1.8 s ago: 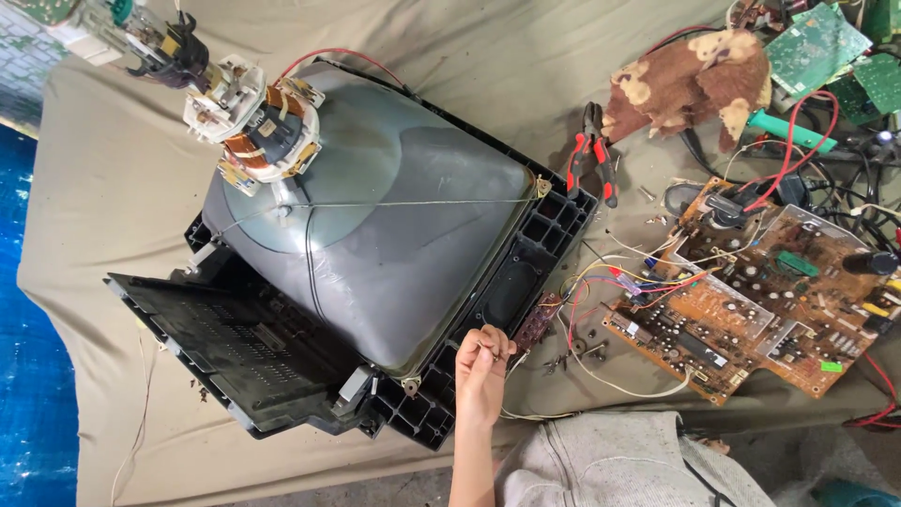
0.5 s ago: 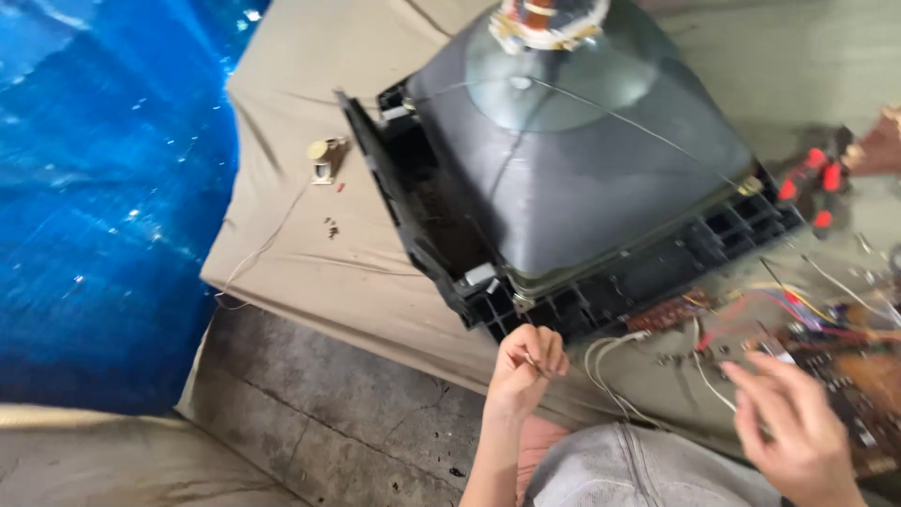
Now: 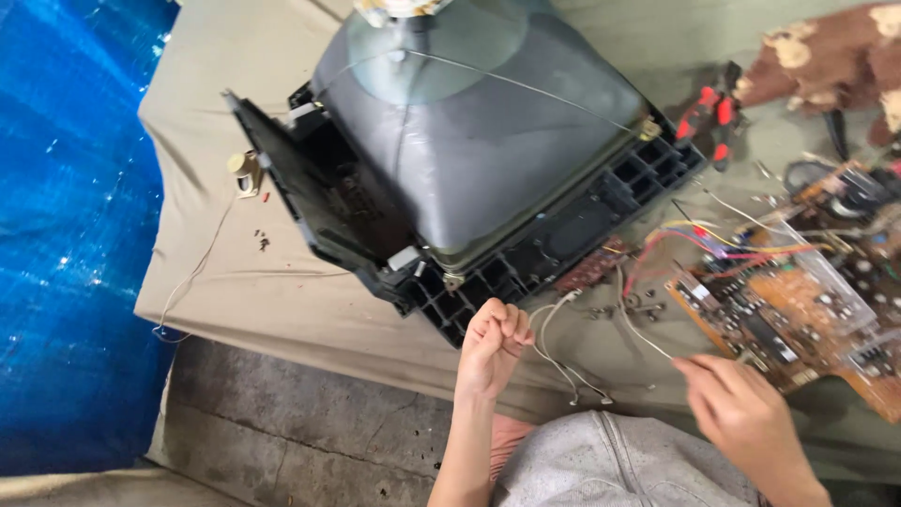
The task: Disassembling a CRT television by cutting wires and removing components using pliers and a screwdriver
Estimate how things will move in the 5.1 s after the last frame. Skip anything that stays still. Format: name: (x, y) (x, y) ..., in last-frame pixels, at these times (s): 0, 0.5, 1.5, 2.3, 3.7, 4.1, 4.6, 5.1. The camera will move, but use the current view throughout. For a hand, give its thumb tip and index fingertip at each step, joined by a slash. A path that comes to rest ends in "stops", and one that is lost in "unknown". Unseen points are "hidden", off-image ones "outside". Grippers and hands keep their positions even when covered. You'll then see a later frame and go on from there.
screwdriver with red and clear handle: (700, 231) (700, 231) (707, 254) (651, 401) (639, 364) (637, 371) (629, 360) (613, 356)
small dark screw: hidden hidden hidden (576, 303) (586, 309) (587, 308) (564, 311) (560, 292)
left hand: (493, 325)/(501, 325) (569, 338)/(577, 335) (530, 320)/(534, 322) (579, 315)/(585, 306) (586, 319)/(598, 300) (589, 318)/(598, 304) (560, 308)/(569, 300) (569, 298)/(569, 291)
right hand: (693, 379)/(675, 363) (760, 405)/(734, 385) (732, 274)/(744, 272) (694, 459)/(699, 465) (650, 401)/(643, 390) (651, 399)/(647, 375) (644, 391)/(631, 361) (621, 384)/(619, 374)

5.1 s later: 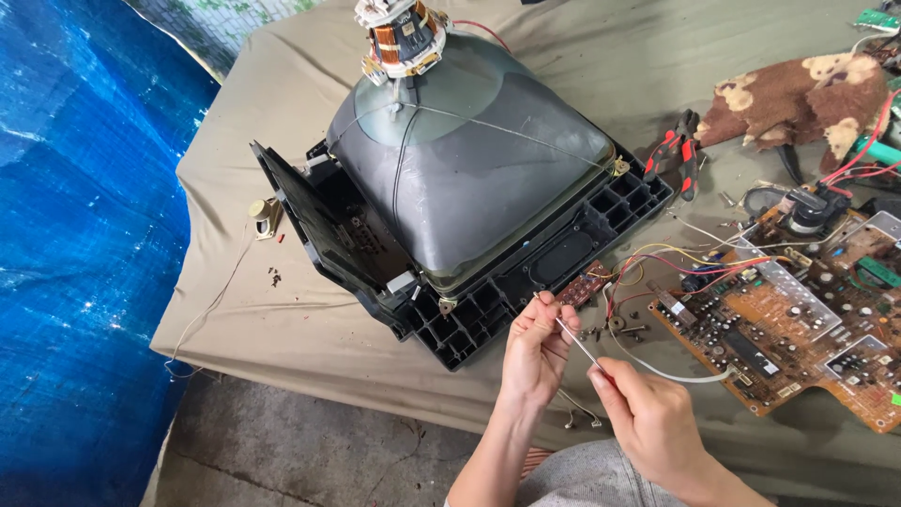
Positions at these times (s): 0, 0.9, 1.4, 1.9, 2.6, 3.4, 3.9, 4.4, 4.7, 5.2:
screwdriver with red and clear handle: (601, 370) (610, 381) (573, 316) (542, 261) (499, 115) (486, 13) (477, 12) stops
small dark screw: (542, 301) (540, 308) (514, 279) (453, 218) (418, 77) outside outside (404, 4) stops
left hand: (550, 306)/(551, 300) (543, 316)/(554, 294) (516, 279)/(535, 295) (454, 223)/(474, 208) (382, 79)/(377, 54) outside outside stops

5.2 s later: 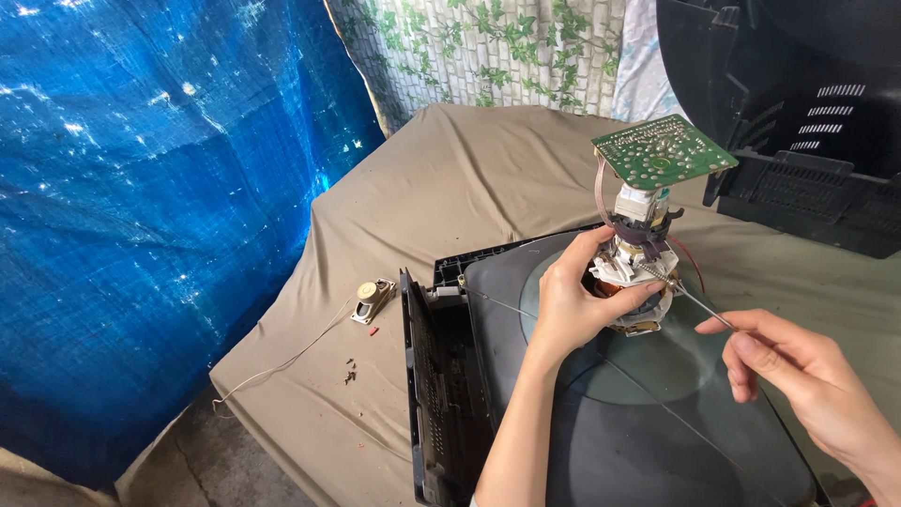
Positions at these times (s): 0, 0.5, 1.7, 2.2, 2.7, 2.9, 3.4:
screwdriver with red and clear handle: (739, 332) (749, 334) (735, 331) (766, 329) (750, 318) (752, 326) (769, 337)
left hand: (657, 286)/(623, 235) (652, 288)/(621, 235) (622, 271)/(617, 235) (641, 269)/(624, 234) (658, 282)/(628, 233) (654, 283)/(624, 234) (591, 241)/(621, 232)
right hand: (740, 341)/(702, 333) (747, 343)/(713, 327) (767, 335)/(731, 314) (768, 340)/(747, 320) (768, 329)/(722, 311) (764, 325)/(708, 324) (751, 353)/(731, 333)

